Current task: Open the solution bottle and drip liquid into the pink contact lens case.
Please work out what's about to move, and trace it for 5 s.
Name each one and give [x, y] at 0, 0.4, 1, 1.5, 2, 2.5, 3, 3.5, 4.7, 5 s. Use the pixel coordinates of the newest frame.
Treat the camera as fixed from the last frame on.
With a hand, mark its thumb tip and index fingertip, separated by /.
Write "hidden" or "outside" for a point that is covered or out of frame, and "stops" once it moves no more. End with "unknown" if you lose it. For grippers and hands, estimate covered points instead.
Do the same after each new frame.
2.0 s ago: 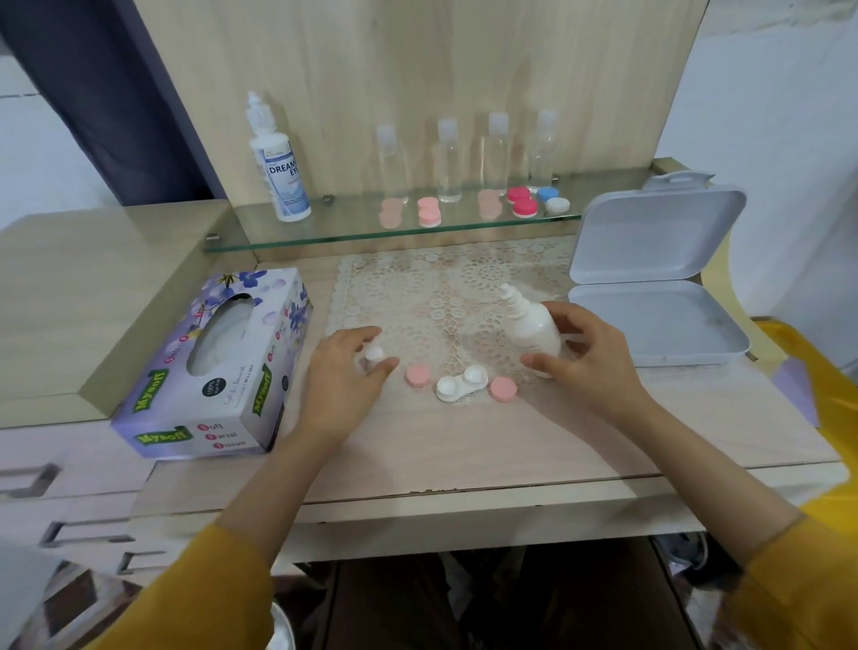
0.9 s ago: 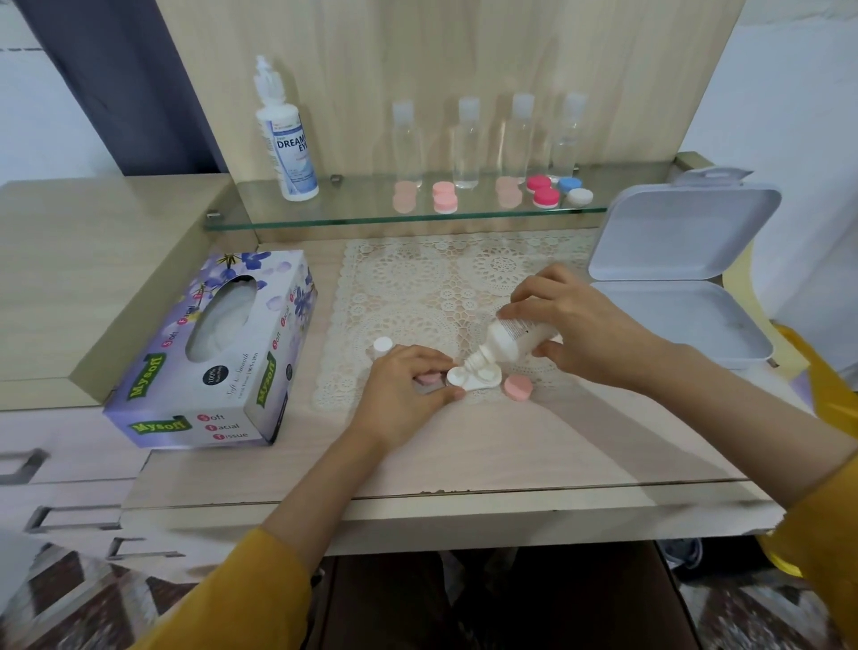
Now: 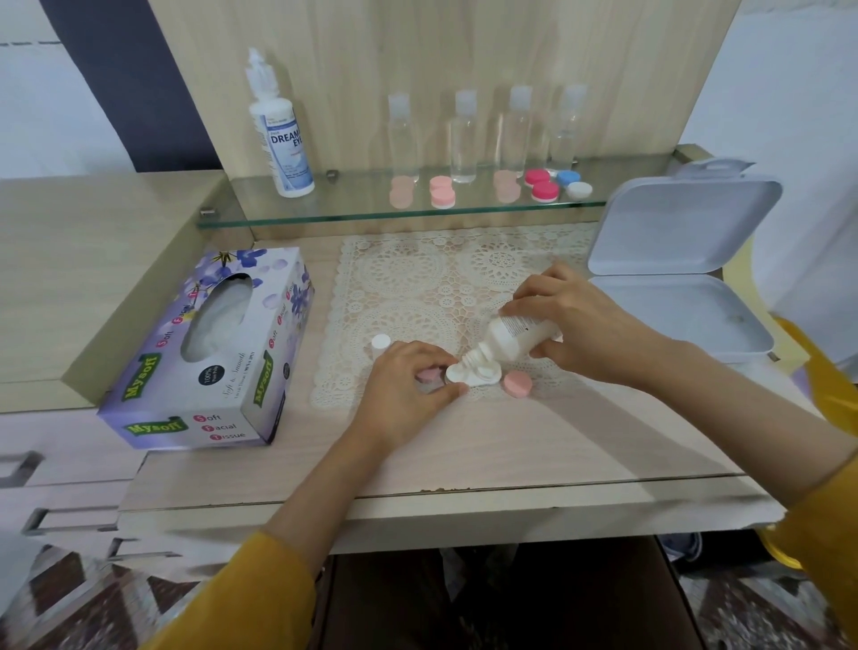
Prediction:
small white solution bottle: [512, 336] [552, 338] [548, 335] [547, 338] [556, 310] [557, 335] stops
white bottle cap: [381, 343] [381, 343] [381, 343] [381, 343] [384, 342] [388, 340] [580, 268] [574, 282] [564, 272] [571, 273]
left hand: [470, 383]/[464, 367] [466, 384]/[464, 370] [463, 385]/[464, 369] [462, 382]/[463, 369] [446, 353]/[441, 333] [395, 348]/[392, 321] [588, 280]/[595, 246] [567, 295]/[597, 258] [597, 287]/[578, 262] [598, 288]/[578, 252]
right hand: [528, 346]/[498, 307] [568, 354]/[538, 306] [568, 360]/[535, 317] [565, 360]/[538, 316] [545, 341]/[556, 289] [543, 356]/[569, 306] [542, 356]/[567, 305] [540, 355]/[565, 302] stops

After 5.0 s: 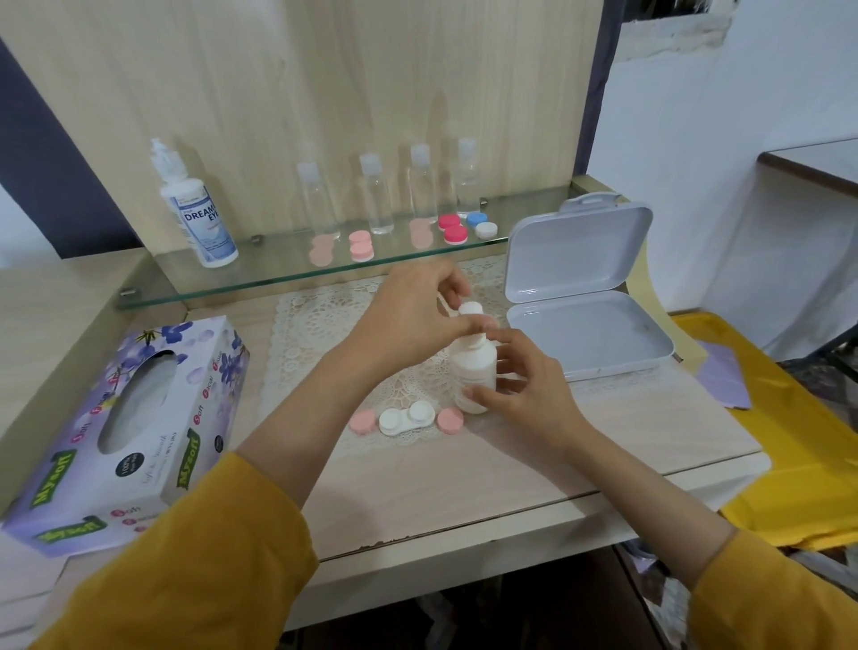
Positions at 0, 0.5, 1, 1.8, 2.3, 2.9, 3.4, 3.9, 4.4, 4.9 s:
small white solution bottle: [473, 370] [481, 355] [480, 311] stops
white bottle cap: [471, 314] [486, 301] [482, 264] stops
pink lens case lid: [362, 421] [362, 421] [362, 421] [362, 422] [385, 420] [389, 420] stops
pink lens case lid: [449, 420] [449, 420] [449, 420] hidden hidden hidden hidden hidden [456, 418] [429, 410]
left hand: [498, 324]/[477, 293] [401, 332]/[404, 319] [327, 396]/[323, 372] [369, 425]/[382, 394] [399, 424]/[398, 398] [407, 430]/[392, 398] [406, 429]/[388, 413] [404, 433]/[395, 415] [412, 432]/[401, 397] [408, 430]/[401, 406]
right hand: [462, 387]/[475, 335] [467, 361]/[484, 316] [464, 309]/[489, 279] [410, 424]/[411, 382] [407, 423]/[408, 404] [406, 426]/[406, 402] [409, 422]/[409, 405] [409, 429]/[407, 398] [447, 426]/[446, 418] [439, 421]/[414, 409]

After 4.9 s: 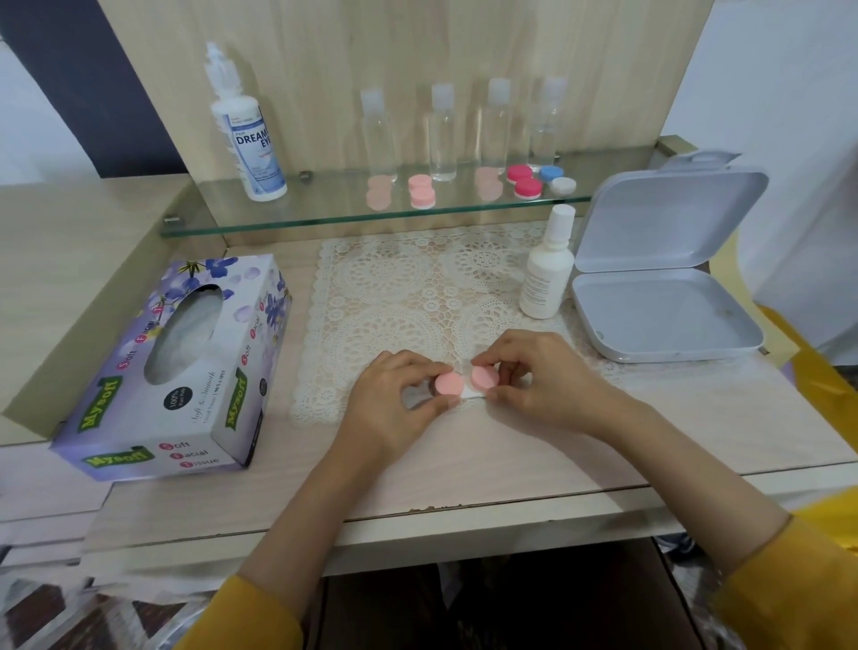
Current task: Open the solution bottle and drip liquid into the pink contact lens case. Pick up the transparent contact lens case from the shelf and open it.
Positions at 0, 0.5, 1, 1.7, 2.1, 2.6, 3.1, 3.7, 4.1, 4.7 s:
white contact lens case base: [468, 387] [465, 391] [463, 390] [456, 368] [472, 247] [459, 178] [457, 184] hidden hidden [455, 192]
pink lens case lid: [449, 383] [449, 386] [447, 386] [450, 378] [468, 256] [461, 178] [459, 186] hidden hidden [456, 193]
pink lens case lid: [484, 377] [480, 382] [478, 382] [458, 353] [472, 232] [459, 167] [457, 176] hidden hidden [455, 178]
transparent contact lens case base: [488, 188] [488, 188] [488, 188] [488, 188] [488, 188] [488, 188] [488, 188] hidden hidden [498, 221]
translucent pale pink lid: [485, 176] [485, 176] [485, 176] [485, 176] [485, 176] [485, 176] [485, 176] hidden hidden [502, 213]
left hand: [461, 395]/[453, 369] [463, 397]/[456, 374] [461, 398]/[453, 374] [456, 388]/[449, 371] [480, 256]/[470, 249] [463, 180]/[449, 185] [463, 176]/[442, 178] [504, 182]/[499, 162] [497, 174]/[497, 164] [514, 213]/[504, 207]
right hand: [494, 389]/[468, 374] [463, 403]/[470, 374] [478, 388]/[470, 376] [512, 381]/[515, 324] [512, 386]/[521, 331] [521, 383]/[519, 340] [520, 381]/[519, 338] [516, 384]/[520, 349] [518, 385]/[521, 350] [520, 382]/[518, 335]

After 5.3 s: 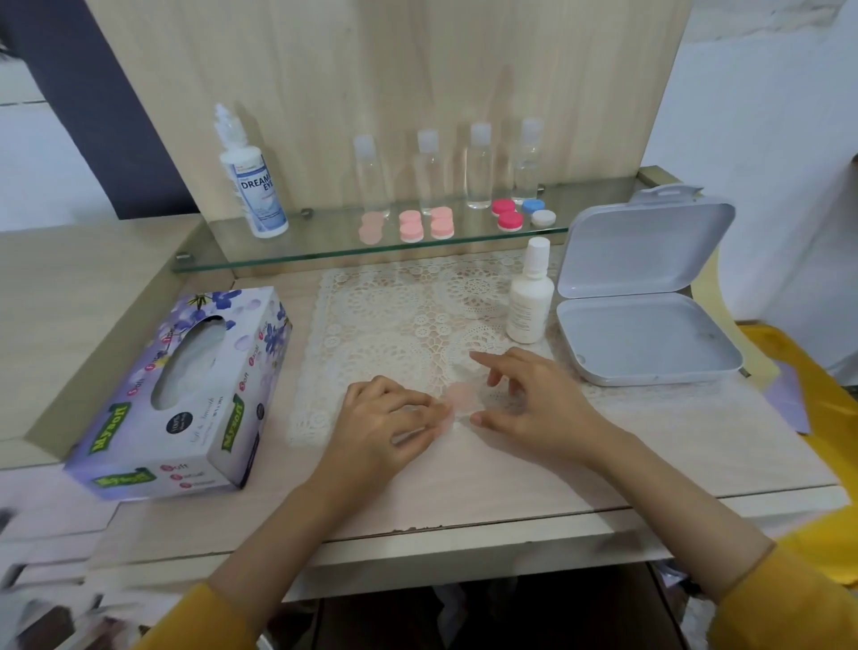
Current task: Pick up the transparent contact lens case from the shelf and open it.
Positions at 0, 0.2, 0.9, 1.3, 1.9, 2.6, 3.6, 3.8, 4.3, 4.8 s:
transparent contact lens case base: [454, 405] [449, 408] [447, 420] [447, 421] [444, 422] stops
translucent pale pink lid: [444, 414] [438, 418] [430, 418] [431, 420] [426, 421] [425, 416] [396, 425] stops
translucent pale pink lid: [461, 395] [457, 397] [461, 414] stops
left hand: [445, 419]/[454, 407] [435, 421]/[446, 400] [435, 422]/[443, 393] [452, 423]/[430, 405] [446, 425]/[438, 400] stops
right hand: [466, 411]/[464, 346] [458, 412]/[441, 372] [452, 425]/[450, 406] [457, 425]/[449, 410] [454, 424]/[448, 407] [455, 427]/[449, 407] [445, 424]/[463, 409] [456, 428]/[452, 414] [461, 411]/[457, 415] [442, 420]/[435, 393]

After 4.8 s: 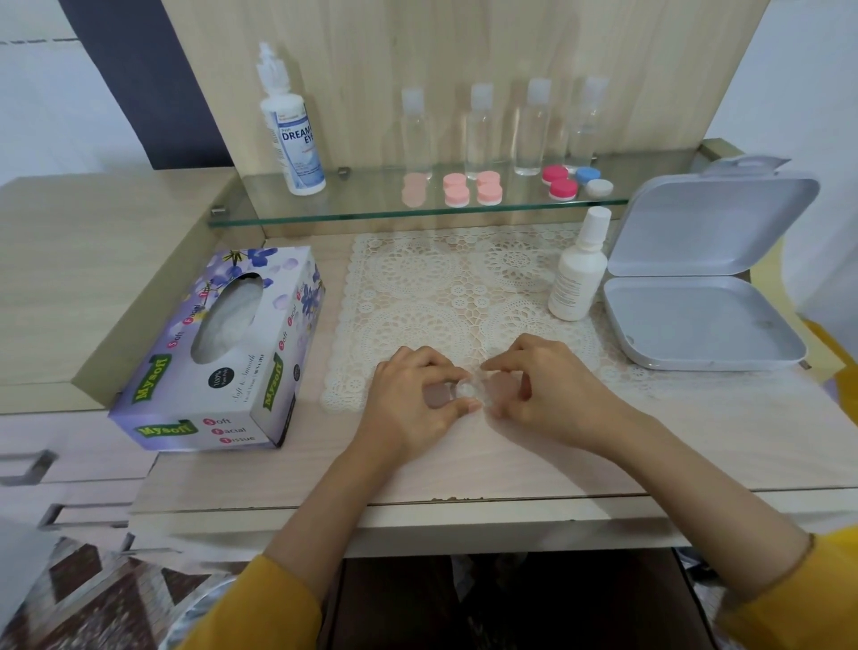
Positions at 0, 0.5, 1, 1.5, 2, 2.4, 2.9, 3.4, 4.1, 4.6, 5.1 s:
transparent contact lens case base: [480, 390] [481, 390] [484, 389] [483, 388] [483, 389] [497, 382] [689, 331] [720, 316] [717, 321] [543, 351] [483, 382]
translucent pale pink lid: [500, 387] [502, 387] [530, 375] [536, 397] stops
left hand: [489, 397]/[476, 377] [483, 398]/[474, 375] [479, 396]/[471, 372] [483, 397]/[472, 372] [483, 397]/[473, 370] [480, 399]/[471, 356] [605, 393]/[583, 352] [598, 392]/[582, 353] [600, 390]/[583, 354] [495, 345]/[491, 330] [407, 369]/[404, 334]
right hand: [483, 393]/[475, 365] [485, 391]/[497, 371] [525, 379]/[517, 358] [496, 405]/[501, 365] [489, 399]/[491, 370] [510, 392]/[509, 367] [683, 332]/[697, 317] [713, 335]/[712, 305] [711, 339]/[712, 307] [558, 357]/[566, 333] [492, 386]/[491, 358]

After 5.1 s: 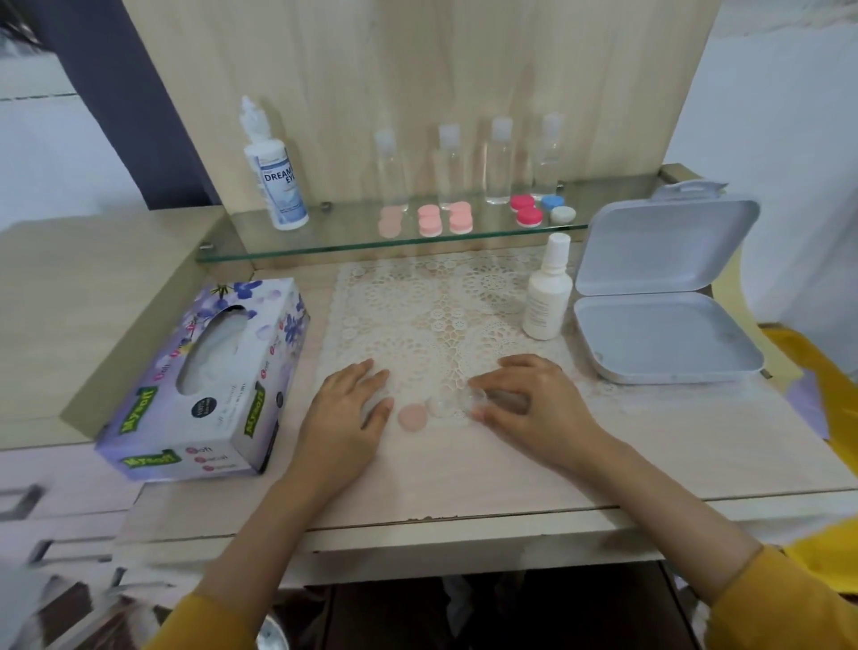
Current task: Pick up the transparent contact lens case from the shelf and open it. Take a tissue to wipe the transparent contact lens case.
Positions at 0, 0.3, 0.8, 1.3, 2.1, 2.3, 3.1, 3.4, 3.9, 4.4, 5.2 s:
white tissue: hidden hidden hidden [228, 351] [209, 339] [258, 328] [434, 378] [438, 379] [404, 384] [428, 407] [435, 407]
left hand: [387, 392]/[385, 358] [390, 391]/[387, 359] [228, 333]/[234, 327] [220, 353]/[242, 327] [203, 281]/[225, 273] [254, 263]/[275, 257] [416, 351]/[420, 347] [438, 335]/[446, 340] [412, 363]/[414, 364] [439, 396]/[442, 378] [450, 414]/[451, 406]
right hand: [466, 406]/[466, 378] [467, 396]/[467, 366] [340, 374]/[348, 340] [313, 391]/[330, 368] [321, 374]/[321, 345] [332, 309]/[329, 296] [446, 377]/[436, 365] [464, 372]/[438, 366] [471, 402]/[467, 366] [468, 406]/[464, 385] [472, 412]/[468, 394]

